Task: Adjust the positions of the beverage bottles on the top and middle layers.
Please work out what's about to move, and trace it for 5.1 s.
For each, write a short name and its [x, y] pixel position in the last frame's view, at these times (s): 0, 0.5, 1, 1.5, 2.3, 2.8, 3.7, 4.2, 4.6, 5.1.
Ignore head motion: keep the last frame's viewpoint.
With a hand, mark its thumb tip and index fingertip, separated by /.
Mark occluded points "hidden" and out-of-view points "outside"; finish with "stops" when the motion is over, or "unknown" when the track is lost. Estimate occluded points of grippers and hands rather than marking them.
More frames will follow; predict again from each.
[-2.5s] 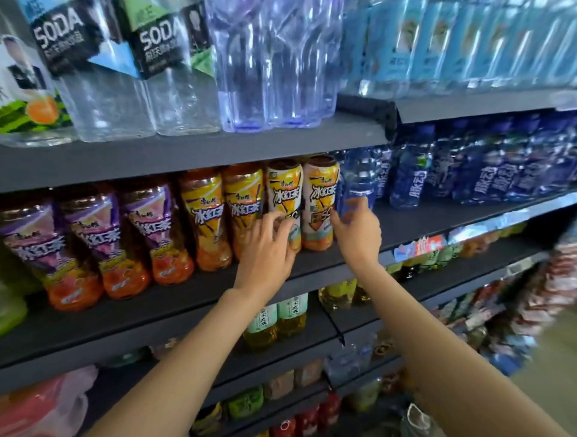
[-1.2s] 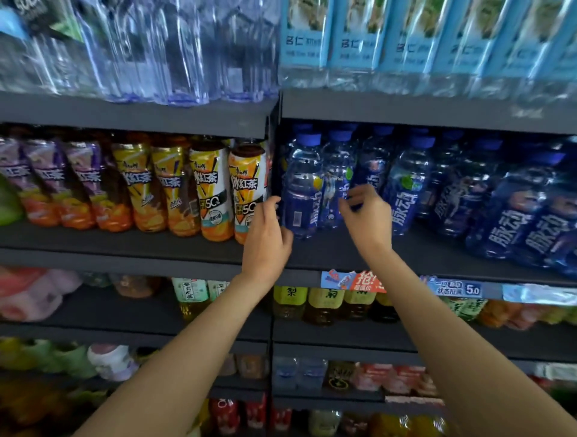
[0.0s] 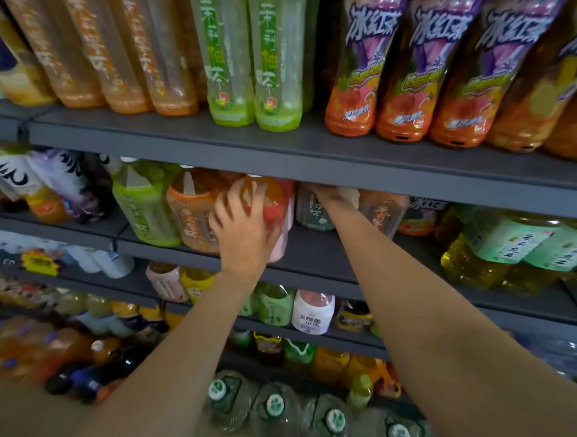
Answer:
large pink peach drink bottle: [266, 216] [262, 208] [258, 208] [255, 211] [254, 222] stops
large dark green tea bottle: [316, 209] [311, 206] [313, 208] [313, 225] [321, 216] [310, 224] stops
large orange-brown tea bottle: [382, 214] [382, 214] [382, 214] [382, 214] [372, 215] [377, 225] [379, 230] [376, 236] [368, 240] [368, 240]
large purple-label iced tea bottle: [422, 216] [422, 216] [422, 216] [422, 216] [422, 216] [422, 216] [419, 224] [434, 238] [451, 242] [398, 236]
left hand: [274, 231]/[258, 188] [286, 230]/[257, 184] [285, 232]/[256, 186] [282, 226]/[254, 184] [339, 229]/[297, 188] [374, 226]/[340, 194] [400, 235]/[359, 203] [373, 239]/[356, 197] [324, 226]/[294, 202] [150, 231]/[129, 203]
right hand: [306, 182]/[325, 180] [295, 180]/[331, 181] [306, 207]/[336, 186] [311, 229]/[337, 188] [346, 215]/[410, 188] [409, 215]/[433, 216] [406, 206]/[439, 202] [405, 236]/[468, 208] [377, 243]/[411, 220] [253, 227]/[265, 213]

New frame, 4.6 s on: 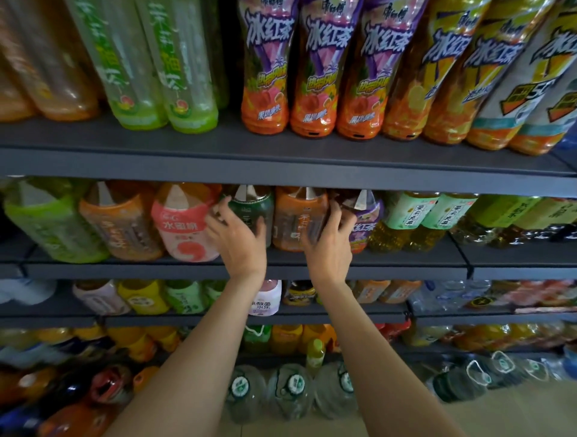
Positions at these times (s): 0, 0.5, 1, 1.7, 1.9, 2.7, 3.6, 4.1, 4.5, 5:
large purple-label iced tea bottle: [361, 221] [315, 225] hidden hidden hidden hidden hidden hidden hidden hidden
purple grape sparkling water bottle: outside outside outside outside [2, 204] outside stops
left hand: [257, 218]/[225, 199] [66, 252]/[33, 224] outside outside outside outside outside outside outside outside
right hand: [306, 227]/[333, 203] [185, 232]/[195, 216] outside outside/[24, 202] outside/[27, 210] outside outside outside outside outside

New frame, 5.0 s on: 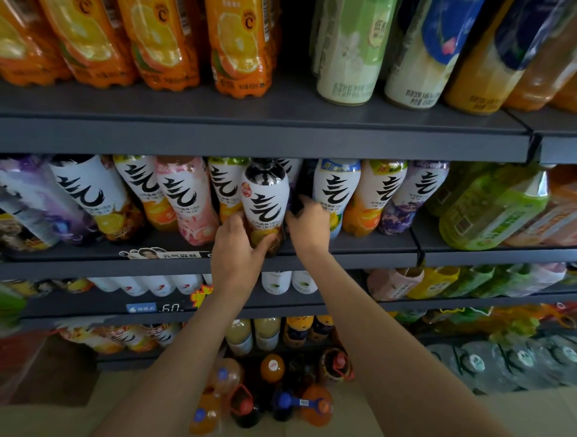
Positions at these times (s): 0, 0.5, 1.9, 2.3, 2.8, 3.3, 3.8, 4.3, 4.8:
black-topped cola sparkling water bottle: [266, 204] [256, 199] [295, 197] [295, 201] [295, 201] [297, 197] [254, 191] [243, 186] [241, 187]
pink peach sparkling water bottle: [188, 200] [188, 200] [188, 200] [185, 196] [188, 196] [212, 186] [215, 186] [203, 188] [197, 192]
green-topped citrus sparkling water bottle: [229, 191] [229, 191] [229, 191] [228, 182] [224, 180] hidden hidden hidden hidden
left hand: [272, 232]/[246, 217] [265, 219]/[237, 208] [227, 222]/[194, 212] [200, 217]/[169, 205] [200, 217]/[168, 199] [221, 198]/[194, 186] [222, 207]/[199, 188] [214, 210]/[187, 191] [252, 204]/[223, 178]
right hand: [287, 208]/[291, 203] [294, 205]/[296, 198] [258, 225]/[268, 218] [223, 201]/[240, 192] [237, 202]/[247, 198] [274, 217]/[307, 202] [237, 210]/[270, 199] [230, 194]/[257, 188] [270, 194]/[295, 190]

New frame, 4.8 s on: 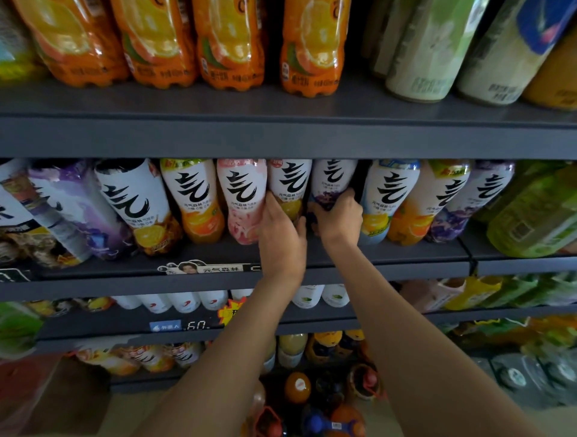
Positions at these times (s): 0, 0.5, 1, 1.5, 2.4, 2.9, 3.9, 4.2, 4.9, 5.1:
black-topped cola sparkling water bottle: [289, 194] [295, 198] [296, 199] [293, 202] [293, 202] [299, 203] [298, 211] stops
pink peach sparkling water bottle: [243, 200] [243, 200] [243, 200] [243, 200] [251, 206] [252, 213] stops
purple grape sparkling water bottle: [332, 191] [345, 201] [344, 201] [344, 208] stops
purple grape sparkling water bottle: [83, 209] [83, 209] [83, 209] [83, 209] [83, 209] [83, 209] [83, 209] [93, 208] [105, 209] [90, 215]
left hand: [299, 212]/[266, 186] [304, 213]/[273, 196] [305, 217]/[271, 197] [237, 231]/[206, 219] [217, 225]/[176, 219] [247, 249]/[227, 234] [83, 245]/[56, 235] [113, 237]/[78, 219] [117, 249]/[79, 235] [91, 251]/[77, 231]
right hand: [314, 201]/[339, 197] [323, 219]/[347, 214] [334, 223]/[355, 205] [258, 232]/[271, 214] [236, 230]/[260, 227] [284, 229]/[317, 212] [116, 234]/[147, 229] [127, 230]/[172, 227] [135, 240]/[172, 227] [129, 247]/[153, 244]

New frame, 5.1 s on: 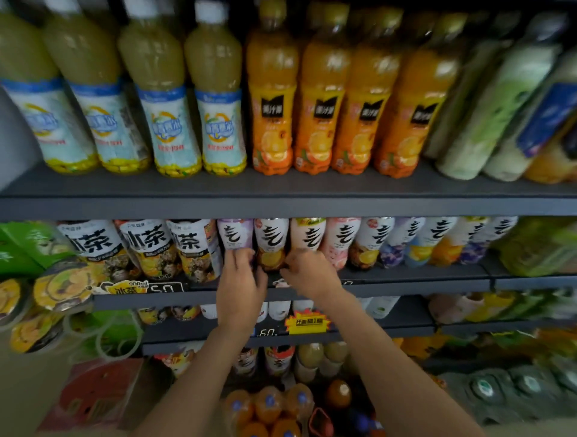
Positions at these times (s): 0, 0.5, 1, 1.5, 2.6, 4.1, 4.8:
Minute Maid orange juice bottle: hidden outside outside outside outside [399, 134] [362, 124]
Minute Maid orange juice bottle: [366, 99] [366, 99] [359, 105] [363, 109] [463, 78] [371, 102] hidden
Minute Maid orange juice bottle: [417, 101] [417, 101] [407, 114] [409, 115] hidden [421, 103] [421, 103]
left hand: [259, 271]/[251, 258] [420, 136]/[389, 116] [373, 138]/[333, 127] [372, 141]/[339, 132] outside [364, 132]/[340, 115] [328, 132]/[299, 119]
right hand: [282, 268]/[290, 266] [457, 139]/[464, 128] [397, 141]/[416, 131] [398, 142]/[415, 134] outside [397, 151]/[410, 136] [353, 137]/[383, 124]

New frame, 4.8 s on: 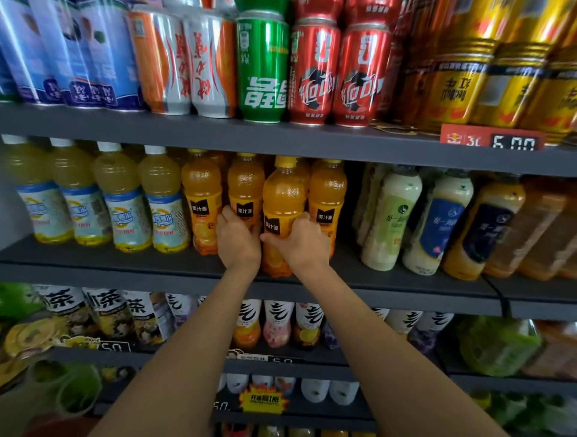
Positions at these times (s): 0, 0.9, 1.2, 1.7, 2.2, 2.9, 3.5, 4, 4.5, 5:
Minute Maid orange juice bottle: [283, 218] [261, 212] [251, 201] [254, 196] [260, 193] [266, 193] [266, 193] [261, 193] [249, 197] [253, 193]
Minute Maid orange juice bottle: [246, 203] [218, 214] [214, 216] [217, 214] [228, 210] [244, 203] [238, 205] [223, 207] stops
left hand: [253, 223]/[231, 211] [234, 238]/[208, 218] [229, 240]/[202, 216] [231, 239]/[201, 217] [239, 234]/[207, 214] [254, 227]/[224, 213] [250, 229]/[220, 215] [240, 233]/[208, 219] stops
right hand: [260, 232]/[296, 221] [243, 234]/[268, 223] [253, 222]/[256, 212] [253, 215]/[260, 207] [255, 221]/[261, 208] [264, 218]/[268, 227] [265, 232]/[257, 218] [255, 220]/[267, 215] [245, 226]/[263, 211] [246, 227]/[257, 218]

